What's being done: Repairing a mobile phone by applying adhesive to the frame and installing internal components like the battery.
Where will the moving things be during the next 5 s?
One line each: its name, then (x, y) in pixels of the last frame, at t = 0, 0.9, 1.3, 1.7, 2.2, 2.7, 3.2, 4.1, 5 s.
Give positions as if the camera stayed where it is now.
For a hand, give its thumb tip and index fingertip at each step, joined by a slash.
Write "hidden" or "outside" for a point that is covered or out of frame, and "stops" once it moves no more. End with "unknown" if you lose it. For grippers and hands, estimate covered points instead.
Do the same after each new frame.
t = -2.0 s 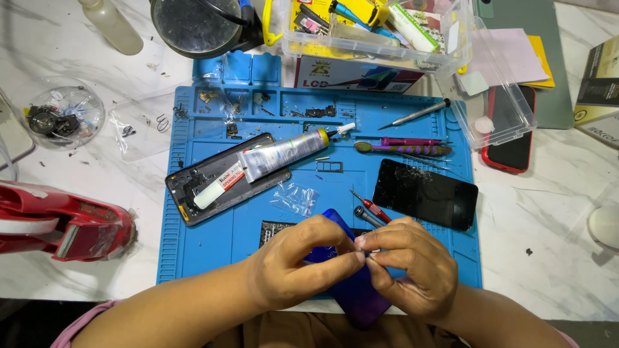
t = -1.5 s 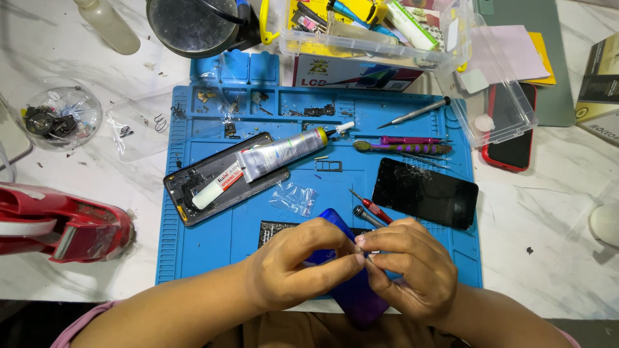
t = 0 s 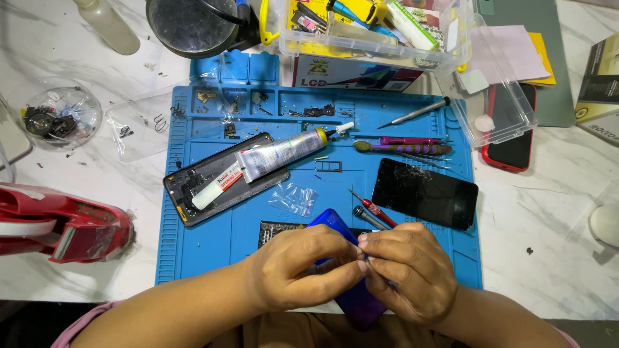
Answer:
blue-purple Vivo phone: (354, 290) (354, 290) (354, 290) (354, 290) (354, 290) (354, 290) (259, 288) (239, 275) (267, 317)
tiny camera lens cover: (365, 256) (365, 257) (365, 255) (365, 253) (365, 251) (348, 236) hidden hidden hidden
left hand: (358, 265)/(360, 265) (362, 264)/(360, 267) (356, 270)/(364, 259) (354, 254)/(368, 240) (355, 254)/(367, 235) (306, 173)/(315, 166) (272, 160)/(291, 141) (273, 162)/(284, 144) (287, 167)/(297, 150)
right hand: (363, 268)/(370, 266) (362, 269)/(366, 262) (363, 271)/(367, 267) (361, 266)/(370, 264) (365, 261)/(381, 246) (348, 236)/(351, 237) (298, 250)/(297, 250) (298, 246)/(294, 241) (298, 256)/(297, 249)

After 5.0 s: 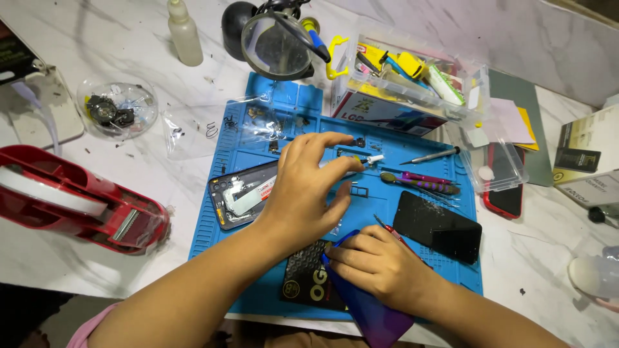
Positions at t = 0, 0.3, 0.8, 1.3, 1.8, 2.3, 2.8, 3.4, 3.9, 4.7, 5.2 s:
blue-purple Vivo phone: (368, 302) (379, 308) (358, 285) (353, 283) (353, 282) (352, 280) (347, 276) (347, 274) (347, 271) (345, 270) (345, 282)
right hand: (342, 268)/(336, 264) (340, 268)/(337, 264) (343, 262)/(334, 255) (333, 267)/(332, 251) (335, 264)/(331, 253) (336, 265)/(332, 255) (340, 262)/(332, 255) (341, 263)/(334, 261) (344, 261)/(332, 256) (344, 264)/(336, 262) (329, 263)/(318, 256)

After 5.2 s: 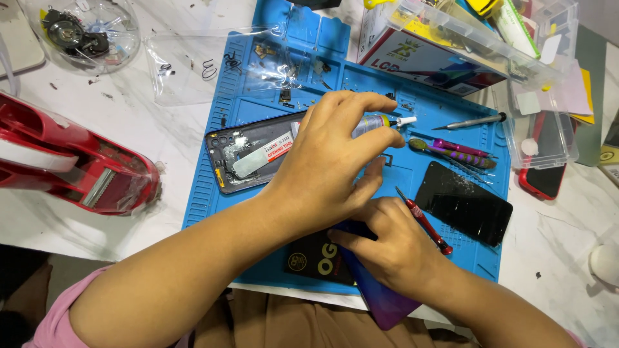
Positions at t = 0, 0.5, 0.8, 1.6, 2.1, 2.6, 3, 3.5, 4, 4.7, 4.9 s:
blue-purple Vivo phone: (375, 282) (374, 284) (378, 291) (373, 285) (373, 286) (374, 282) (394, 304) (391, 303) (382, 295) (380, 287) (379, 287)
left hand: (372, 155)/(398, 144) (371, 158)/(398, 145) (373, 155)/(397, 143) (371, 155)/(397, 144) (328, 218)/(342, 197) (327, 220)/(340, 200) (325, 210)/(330, 204) (333, 228)/(331, 200) (335, 229)/(344, 204) (338, 225)/(344, 211) (341, 225)/(343, 212)
right hand: (343, 238)/(331, 230) (350, 236)/(348, 235) (336, 247)/(341, 234) (343, 242)/(340, 231) (350, 233)/(349, 233) (338, 240)/(332, 236) (334, 250)/(332, 244) (346, 245)/(337, 240) (355, 238)/(346, 230) (361, 221)/(356, 219) (364, 219)/(360, 215)

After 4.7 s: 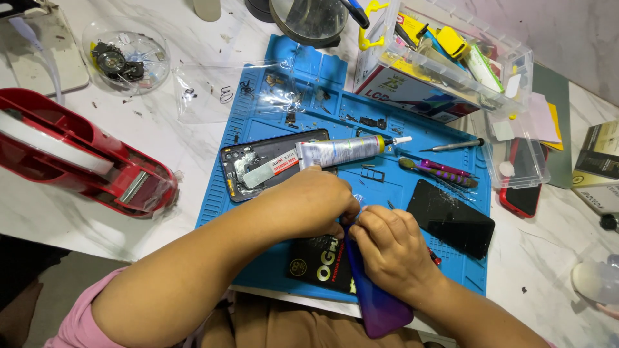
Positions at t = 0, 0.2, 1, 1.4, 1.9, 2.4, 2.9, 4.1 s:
blue-purple Vivo phone: (375, 288) (374, 288) (377, 283) (379, 283) (379, 283) (381, 278) (382, 279) outside
left hand: (337, 235)/(342, 223) (340, 235)/(342, 224) (346, 236)/(352, 224) (350, 238)/(350, 222) (350, 239)/(351, 223) (352, 237)/(351, 222) (350, 238)/(353, 221) (363, 215)/(369, 200)
right hand: (358, 229)/(354, 229) (361, 228)/(357, 225) (359, 233)/(362, 232) (362, 236)/(362, 236) (364, 237)/(364, 238) (361, 234)/(379, 232) (362, 235)/(379, 234) (369, 213)/(369, 203)

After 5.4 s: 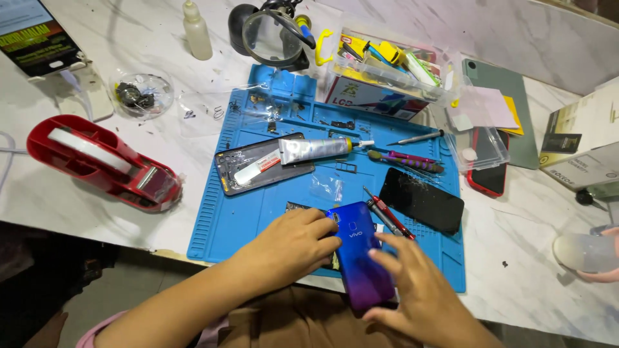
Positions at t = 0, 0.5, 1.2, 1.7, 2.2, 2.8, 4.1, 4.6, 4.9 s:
blue-purple Vivo phone: (362, 257) (390, 239) (385, 189) (378, 193) (377, 195) (387, 212) (358, 168) (361, 163) (363, 164)
left hand: (327, 255)/(329, 246) (331, 234)/(328, 220) (396, 179)/(384, 168) (395, 194)/(382, 164) (395, 206)/(375, 173) (405, 226)/(393, 193) (379, 174)/(360, 153) (378, 171)/(363, 154) (381, 172)/(366, 153)
right hand: (360, 319)/(369, 252) (392, 266)/(421, 242) (473, 214)/(457, 216) (424, 195)/(424, 211) (407, 199)/(412, 210) (407, 221)/(402, 223) (216, 191)/(206, 172) (140, 172)/(143, 173) (167, 186)/(177, 191)

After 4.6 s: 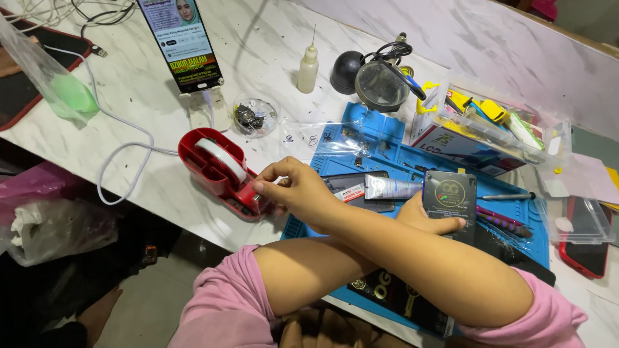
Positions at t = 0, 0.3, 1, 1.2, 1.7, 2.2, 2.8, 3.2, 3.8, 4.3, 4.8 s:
blue-purple Vivo phone: (449, 213) (449, 215) (445, 208) (445, 218) (445, 222) (449, 225) (444, 226) (450, 222) (450, 225) (453, 237) (452, 249)
left hand: (467, 225)/(447, 203) (468, 226)/(449, 203) (466, 211)/(448, 192) (466, 212)/(453, 191) (468, 217)/(452, 195) (472, 222)/(453, 201) (469, 229)/(445, 187) (473, 219)/(455, 189) (474, 226)/(454, 197) (478, 236)/(459, 207) (479, 247)/(459, 216)
right hand: (255, 186)/(255, 187) (274, 202)/(279, 208) (448, 226)/(442, 242) (494, 266)/(494, 287) (478, 260)/(484, 274) (453, 273)/(483, 279) (500, 246)/(503, 259) (480, 271)/(485, 283) (459, 273)/(476, 281) (465, 282)/(475, 292) (457, 293)/(440, 286)

